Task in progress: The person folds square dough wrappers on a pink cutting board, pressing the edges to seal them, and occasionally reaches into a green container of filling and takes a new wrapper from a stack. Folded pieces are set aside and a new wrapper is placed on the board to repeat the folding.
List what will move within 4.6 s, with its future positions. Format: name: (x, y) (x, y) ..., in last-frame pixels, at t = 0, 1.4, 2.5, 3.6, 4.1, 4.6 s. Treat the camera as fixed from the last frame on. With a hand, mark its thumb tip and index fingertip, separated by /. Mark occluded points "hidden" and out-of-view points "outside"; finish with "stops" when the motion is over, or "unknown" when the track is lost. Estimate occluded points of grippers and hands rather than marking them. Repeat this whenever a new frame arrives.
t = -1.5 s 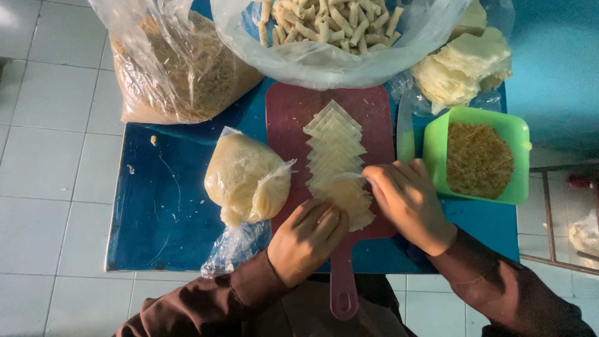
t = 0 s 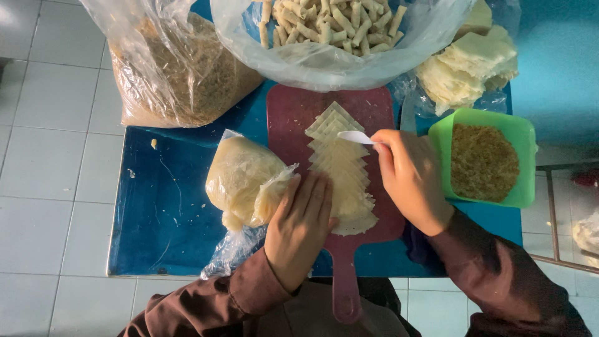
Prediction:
white plastic spoon: (363, 139) (363, 150) (360, 160) (364, 123) (354, 128) (354, 135)
left hand: (332, 224)/(325, 179) (329, 209)/(328, 178) (323, 201)/(327, 174) (325, 195)/(330, 170) (316, 168)/(319, 135) (320, 166)/(321, 134)
right hand: (377, 145)/(376, 140) (374, 154)/(375, 144) (376, 163)/(371, 157) (376, 129)/(377, 122) (365, 130)/(368, 127) (367, 136)/(366, 134)

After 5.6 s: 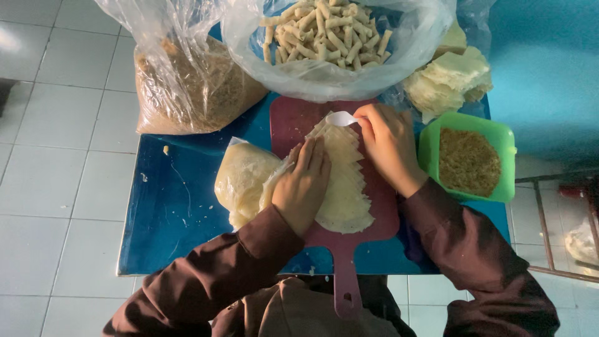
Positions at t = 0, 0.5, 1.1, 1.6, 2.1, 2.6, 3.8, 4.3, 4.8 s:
white plastic spoon: (348, 119) (349, 122) (346, 113) (346, 107) (342, 112) (343, 107) (340, 109) (345, 129) (347, 126)
left hand: (318, 177)/(321, 149) (318, 175)/(320, 147) (316, 170)/(319, 144) (312, 165)/(317, 142) (313, 162)/(318, 139) (311, 162)/(316, 137) (311, 165)/(316, 138) (317, 164)/(314, 141) (333, 174)/(315, 133)
right hand: (359, 120)/(360, 119) (360, 122)/(360, 119) (357, 116)/(359, 113) (356, 109)/(358, 106) (348, 106)/(350, 103) (348, 103)/(350, 100) (346, 105)/(346, 102) (352, 128)/(353, 123) (354, 122)/(355, 118)

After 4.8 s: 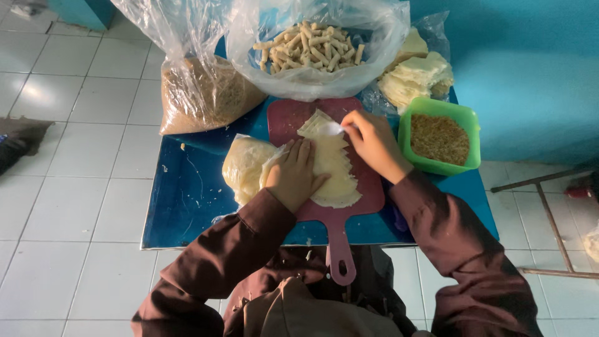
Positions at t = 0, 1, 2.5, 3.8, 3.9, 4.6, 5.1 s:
white plastic spoon: (338, 129) (345, 152) (360, 129) stops
small plastic bag of pale paste: (250, 170) (250, 170) (231, 165) stops
left hand: (330, 176)/(312, 140) (336, 201)/(310, 141) (293, 194)/(277, 161) (319, 196)/(311, 184) (318, 195)/(308, 188) (326, 194)/(323, 190) (328, 194)/(325, 190)
right hand: (344, 126)/(344, 122) (357, 151)/(356, 147) (400, 130)/(409, 132) (356, 177)/(355, 170) (339, 192)/(337, 182) (339, 197)/(334, 191) (338, 202)/(338, 191)

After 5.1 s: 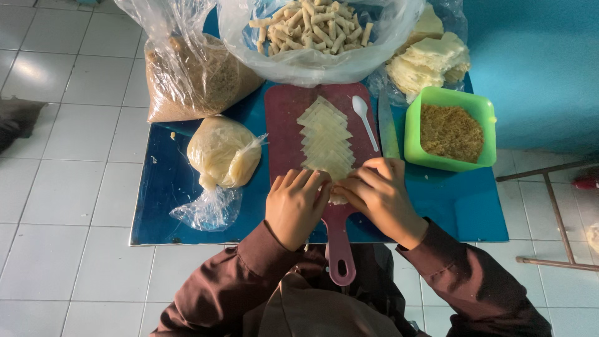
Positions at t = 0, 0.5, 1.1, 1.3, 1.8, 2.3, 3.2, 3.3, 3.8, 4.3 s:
left hand: (329, 186)/(325, 181) (327, 186)/(323, 181) (330, 190)/(329, 182) (327, 200)/(332, 187) (325, 204)/(334, 190) (321, 205)/(334, 188) (328, 183)/(323, 177) (326, 187)/(323, 178) (328, 182)/(326, 175) (326, 190)/(327, 179)
right hand: (339, 195)/(339, 183) (340, 188)/(340, 182) (360, 198)/(368, 188) (357, 197)/(364, 189) (345, 196)/(349, 184) (346, 196)/(341, 184) (337, 192)/(338, 183) (340, 187)/(339, 181) (336, 189)/(339, 180) (341, 195)/(338, 187)

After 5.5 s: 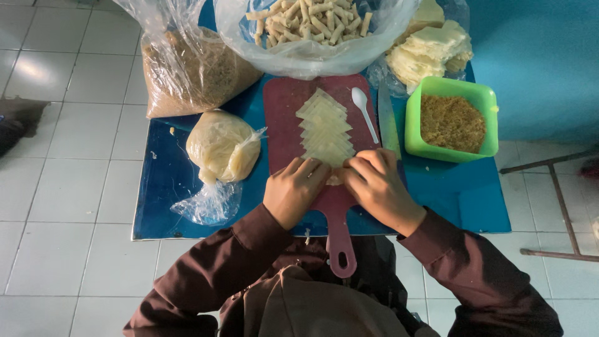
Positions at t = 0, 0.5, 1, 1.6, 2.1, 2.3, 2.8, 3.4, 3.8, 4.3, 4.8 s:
thin dough wrapper: (334, 173) (334, 164) (331, 163) (327, 154) (353, 114) hidden hidden hidden hidden hidden hidden
left hand: (324, 181)/(326, 171) (325, 178)/(329, 149) (313, 182)/(324, 161) (316, 171)/(313, 150) (321, 174)/(312, 166) (319, 174)/(309, 167) (317, 171)/(309, 165) (317, 171)/(308, 166) (317, 167)/(311, 166) (319, 170)/(313, 167) (322, 169)/(318, 159)
right hand: (346, 184)/(340, 172) (350, 173)/(346, 166) (348, 172)/(341, 165) (344, 164)/(335, 149) (363, 104)/(360, 100) (397, 61)/(406, 39) (434, 119)/(430, 109) (430, 120)/(428, 112) (408, 122)/(409, 114) (335, 174)/(332, 167) (338, 167)/(341, 160)

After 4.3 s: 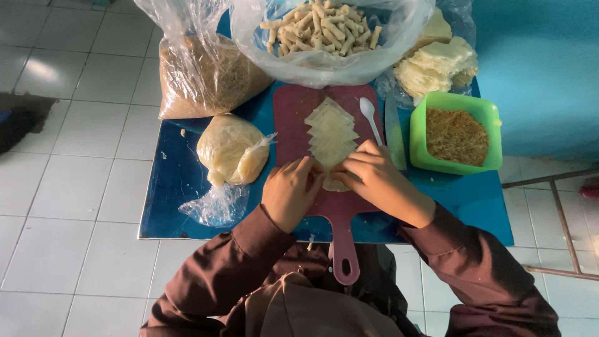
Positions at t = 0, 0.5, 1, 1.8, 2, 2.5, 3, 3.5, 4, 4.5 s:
left hand: (324, 176)/(317, 173) (326, 176)/(323, 165) (329, 179)/(336, 162) (325, 184)/(333, 169) (325, 186)/(335, 170) (322, 192)/(337, 176) stops
right hand: (339, 181)/(336, 174) (342, 174)/(345, 168) (362, 178)/(367, 172) (360, 179)/(365, 170) (358, 177)/(361, 165) (352, 175)/(347, 164) (345, 183)/(346, 174) (354, 179)/(351, 170) (347, 183)/(347, 172) (348, 185)/(341, 175)

